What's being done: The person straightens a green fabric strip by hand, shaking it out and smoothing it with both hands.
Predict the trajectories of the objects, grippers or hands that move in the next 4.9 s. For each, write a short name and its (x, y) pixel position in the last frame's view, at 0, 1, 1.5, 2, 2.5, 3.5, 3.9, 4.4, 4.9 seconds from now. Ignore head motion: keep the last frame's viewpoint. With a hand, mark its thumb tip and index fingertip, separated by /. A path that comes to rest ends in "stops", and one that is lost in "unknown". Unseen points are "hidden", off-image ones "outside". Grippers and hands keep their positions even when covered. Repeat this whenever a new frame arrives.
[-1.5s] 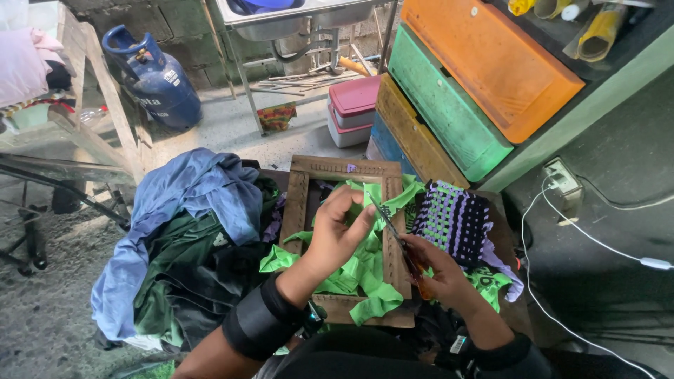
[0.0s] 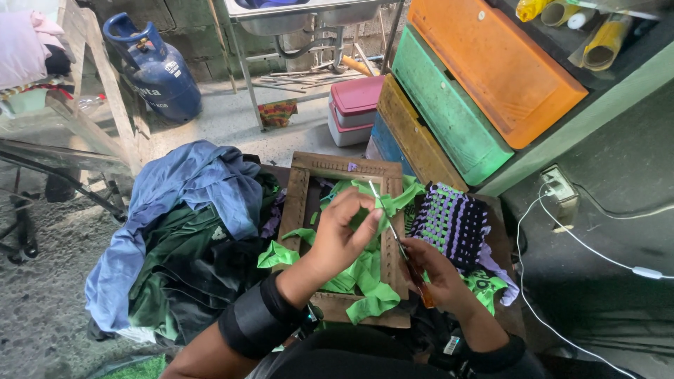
orange-handled scissors: (403, 251) (401, 252) (400, 252) (400, 267) (402, 271) (395, 269) (400, 267) (420, 222) (416, 202)
green fabric strip: (381, 206) (377, 210) (375, 210) (375, 216) (369, 221) (366, 232) (368, 238) (369, 229) (388, 230)
left hand: (379, 214)/(372, 212) (375, 216)/(367, 215) (374, 217)/(367, 216) (370, 229)/(382, 203) (369, 240)/(372, 232) (367, 242)/(368, 243) (372, 245)/(372, 244) (368, 231)/(359, 235) (390, 221)/(388, 241)
right hand: (407, 281)/(402, 240) (405, 284)/(399, 243) (406, 285)/(399, 245) (413, 300)/(401, 260) (423, 307)/(400, 268) (415, 302)/(389, 264) (422, 299)/(385, 271) (421, 269)/(406, 228) (405, 247)/(401, 212)

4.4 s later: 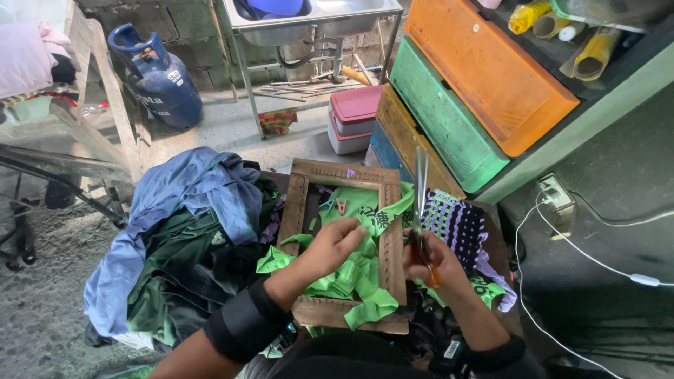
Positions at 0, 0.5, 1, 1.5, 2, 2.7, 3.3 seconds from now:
orange-handled scissors: (418, 226) (414, 208) (434, 190) (412, 207) (416, 213) (427, 206) (427, 200)
green fabric strip: (368, 234) (387, 234) (395, 220) (390, 245) (389, 248) (395, 239) (395, 239)
left hand: (367, 236)/(358, 240) (388, 226)/(387, 246) (394, 211)/(379, 212) (391, 232)/(393, 231) (382, 251)/(384, 236) (386, 245)/(388, 242) (388, 252)/(384, 248)
right hand: (419, 272)/(404, 233) (403, 251)/(399, 217) (413, 219)/(424, 197) (403, 240)/(407, 213) (403, 252)/(407, 220) (410, 248)/(414, 213) (402, 239)/(413, 207)

